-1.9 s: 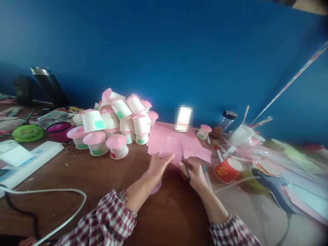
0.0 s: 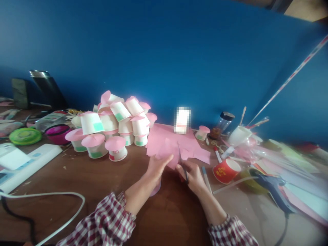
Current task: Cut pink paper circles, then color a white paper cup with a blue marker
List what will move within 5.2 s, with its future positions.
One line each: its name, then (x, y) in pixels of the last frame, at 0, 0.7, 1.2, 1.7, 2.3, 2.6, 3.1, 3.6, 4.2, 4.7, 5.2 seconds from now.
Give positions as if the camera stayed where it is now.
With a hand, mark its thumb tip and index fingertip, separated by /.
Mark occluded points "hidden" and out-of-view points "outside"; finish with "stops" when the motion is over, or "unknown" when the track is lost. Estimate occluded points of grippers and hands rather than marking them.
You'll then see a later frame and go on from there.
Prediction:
left hand: (174, 155)/(172, 159) (174, 154)/(172, 159) (171, 152)/(171, 155) (171, 153)/(172, 155) (171, 153)/(171, 154) (171, 152)/(171, 155) (170, 153)/(169, 151) (171, 153)/(171, 154) (171, 153)/(171, 155) (171, 152)/(171, 153) (169, 151)/(169, 152)

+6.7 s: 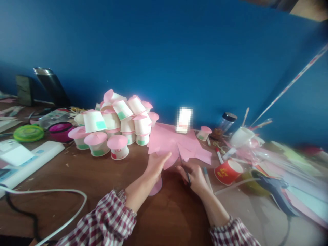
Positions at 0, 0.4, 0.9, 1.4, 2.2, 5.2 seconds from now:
right hand: (178, 166)/(180, 174) (177, 167)/(180, 175) (177, 167)/(180, 175) (178, 166)/(182, 176) (179, 164)/(179, 172) (175, 166)/(175, 168)

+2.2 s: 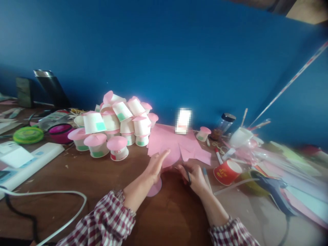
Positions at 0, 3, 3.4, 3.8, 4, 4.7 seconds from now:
pink paper piece (square): (189, 151) hidden (169, 150) stops

